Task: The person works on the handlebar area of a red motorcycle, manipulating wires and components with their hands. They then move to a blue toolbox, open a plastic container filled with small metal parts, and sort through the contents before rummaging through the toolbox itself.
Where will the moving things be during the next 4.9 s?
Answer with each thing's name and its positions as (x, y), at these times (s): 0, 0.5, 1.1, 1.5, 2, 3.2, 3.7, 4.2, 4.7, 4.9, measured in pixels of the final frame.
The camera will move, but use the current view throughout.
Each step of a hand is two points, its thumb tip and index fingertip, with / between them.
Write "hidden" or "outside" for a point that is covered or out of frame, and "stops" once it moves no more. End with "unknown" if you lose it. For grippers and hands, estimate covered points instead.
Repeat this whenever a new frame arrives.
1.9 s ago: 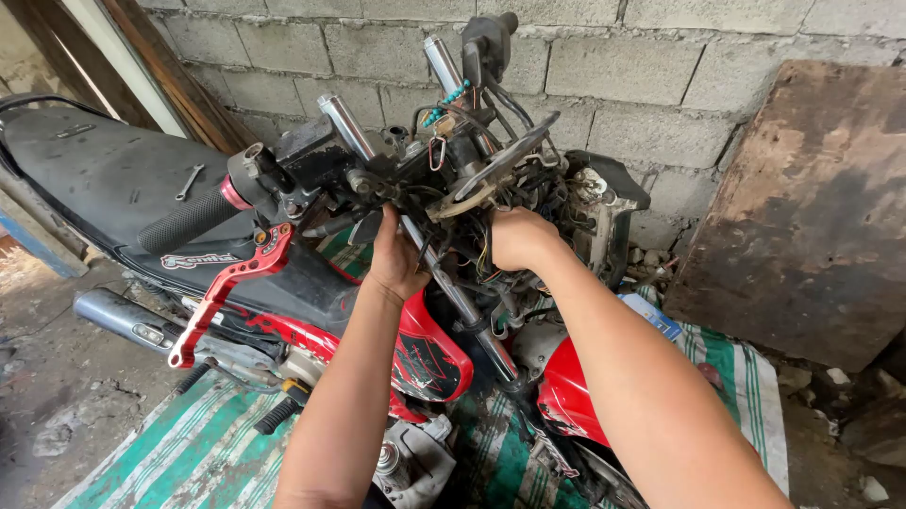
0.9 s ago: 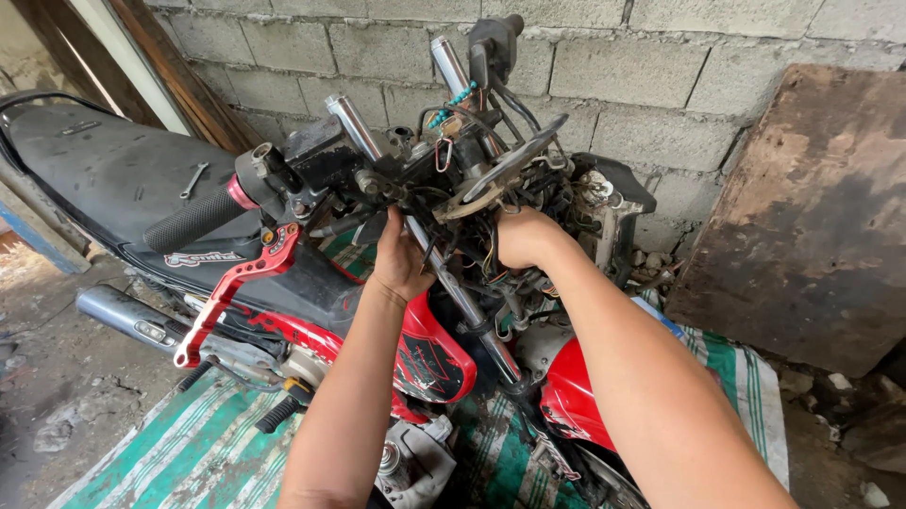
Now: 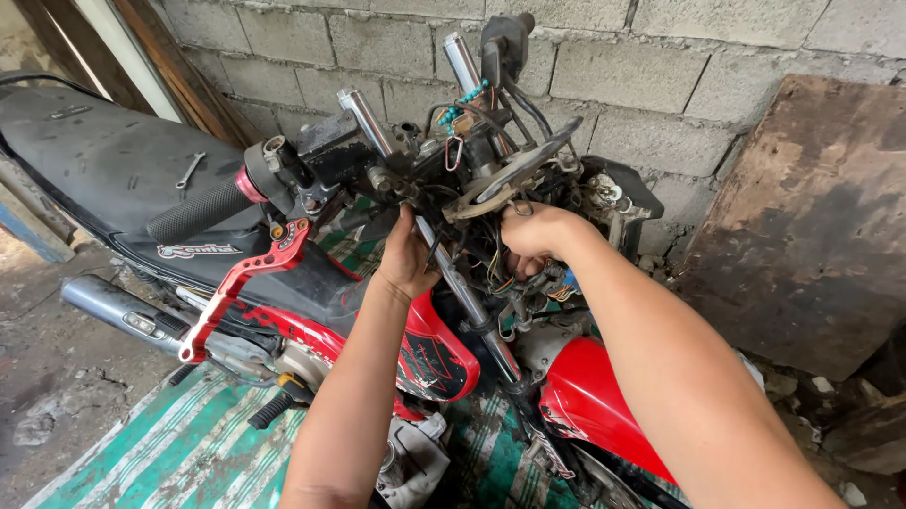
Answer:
left hand: (395, 196)/(437, 223) (398, 203)/(441, 227) (409, 199)/(441, 222) (393, 199)/(440, 223) (408, 198)/(441, 222) (416, 209)/(446, 228) (404, 206)/(438, 226) stops
right hand: (504, 237)/(508, 254) (507, 237)/(509, 252) (510, 240)/(507, 249) (484, 240)/(486, 261) (492, 227)/(497, 251) (499, 255)/(512, 252) (498, 254)/(511, 266) (514, 234)/(530, 247) (506, 235)/(517, 255) (508, 243)/(524, 261)

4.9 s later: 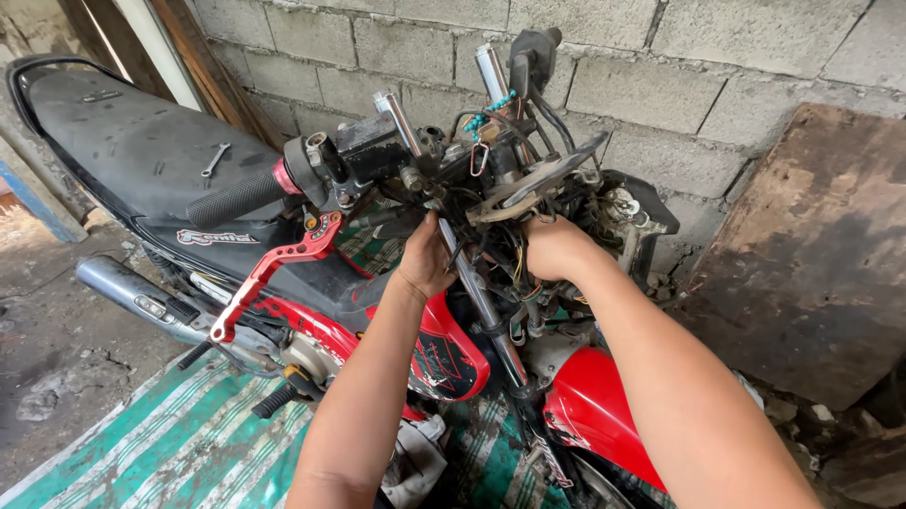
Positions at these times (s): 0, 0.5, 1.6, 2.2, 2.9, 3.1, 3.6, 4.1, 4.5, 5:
right hand: (526, 245)/(542, 263) (539, 233)/(537, 243) (534, 237)/(527, 242) (523, 234)/(530, 257) (538, 238)/(527, 246) (536, 246)/(534, 253) (533, 235)/(542, 253) stops

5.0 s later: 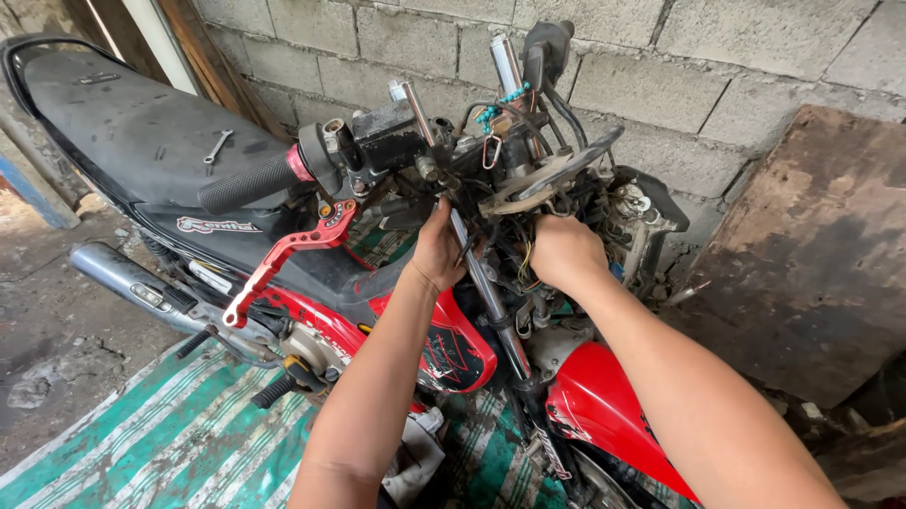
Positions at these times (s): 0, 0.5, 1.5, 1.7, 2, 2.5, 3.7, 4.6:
left hand: (434, 191)/(468, 220) (471, 226)/(474, 224) (539, 324)/(516, 287) (581, 340)/(523, 294) (599, 298)/(520, 263) (430, 269)/(436, 264) (456, 223)/(454, 232) (454, 227)/(459, 230)
right hand: (534, 231)/(550, 256) (533, 245)/(542, 255) (538, 238)/(552, 263) (542, 236)/(554, 260) (533, 233)/(545, 247) (528, 226)/(544, 255) (541, 229)/(554, 248) (571, 229)/(560, 219)

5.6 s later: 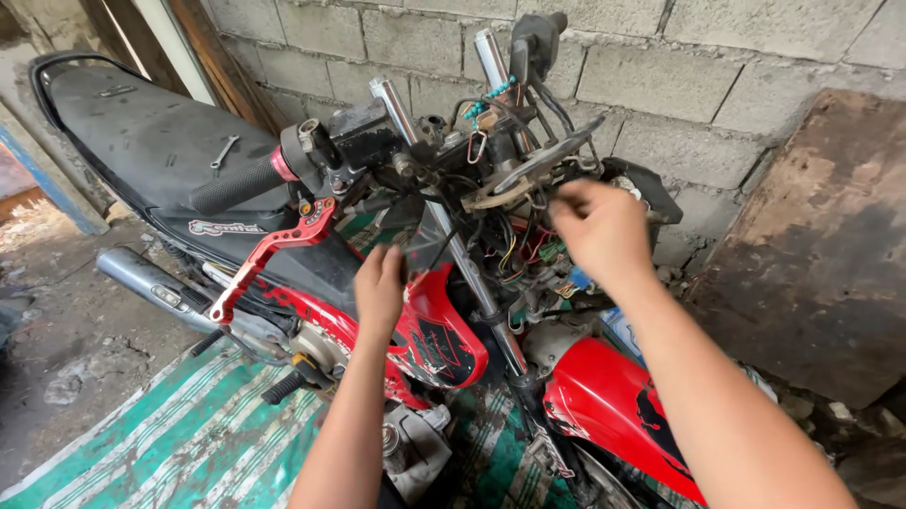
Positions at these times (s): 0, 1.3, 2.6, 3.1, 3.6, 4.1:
motorcycle handlebar and fork assembly: (471, 156) (458, 162) (456, 160) (455, 162) (450, 160) (447, 161)
small thin metal tool: hidden (333, 341) (380, 349) (409, 366) (406, 365) (404, 338)
left hand: (396, 247)/(401, 261) (312, 324)/(314, 332) (380, 357)/(379, 343) (409, 373)/(410, 361) (412, 376)/(411, 360) (401, 346)/(406, 329)
right hand: (555, 212)/(549, 203) (488, 153)/(485, 120) (479, 141)/(478, 117) (486, 151)/(486, 116) (484, 145)/(487, 115) (483, 147)/(481, 119)

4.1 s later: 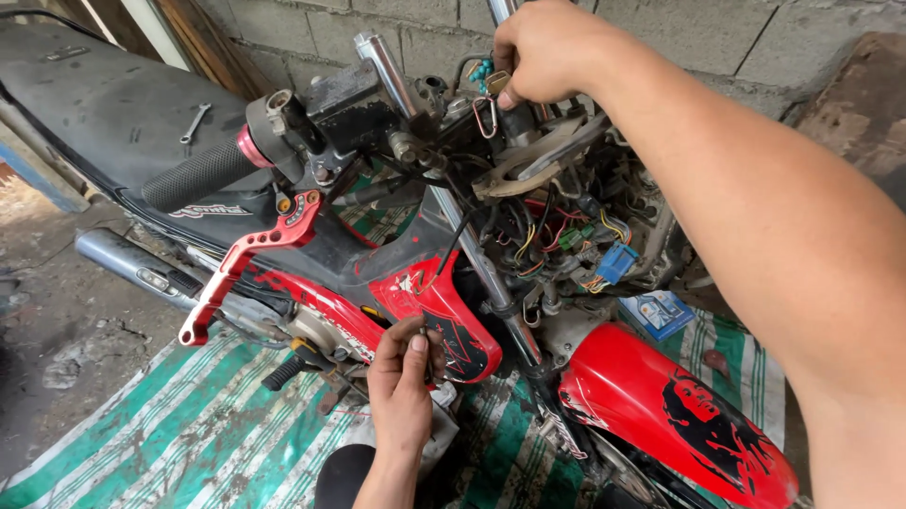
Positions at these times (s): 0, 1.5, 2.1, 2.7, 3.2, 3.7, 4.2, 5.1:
motorcycle handlebar and fork assembly: (481, 127) (443, 120) stops
small thin metal tool: (422, 332) (451, 355) (528, 385) (495, 426) (479, 446) (497, 456) (487, 451) (497, 438)
left hand: (419, 341)/(423, 321) (450, 366)/(448, 341) (521, 396)/(525, 369) (428, 400)/(432, 395) (488, 445)/(484, 434) (427, 427)/(434, 440) (440, 446)/(435, 437) (504, 435)/(496, 416)

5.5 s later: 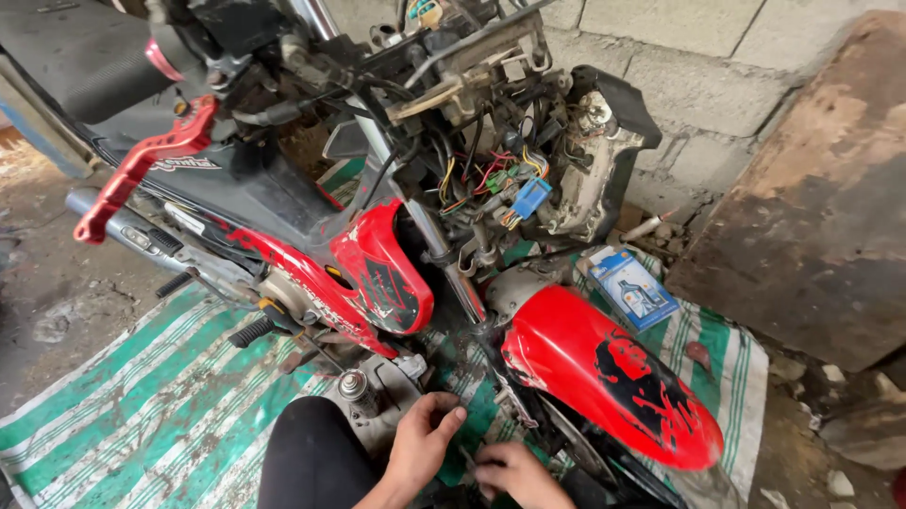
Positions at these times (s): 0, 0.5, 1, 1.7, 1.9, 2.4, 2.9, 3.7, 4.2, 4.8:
small thin metal tool: (469, 457) hidden hidden hidden outside outside outside hidden hidden hidden
left hand: (458, 416)/(457, 407) (594, 508)/(597, 481) (606, 476)/(596, 465) (484, 488)/(487, 487) outside outside outside outside outside outside/(821, 268)

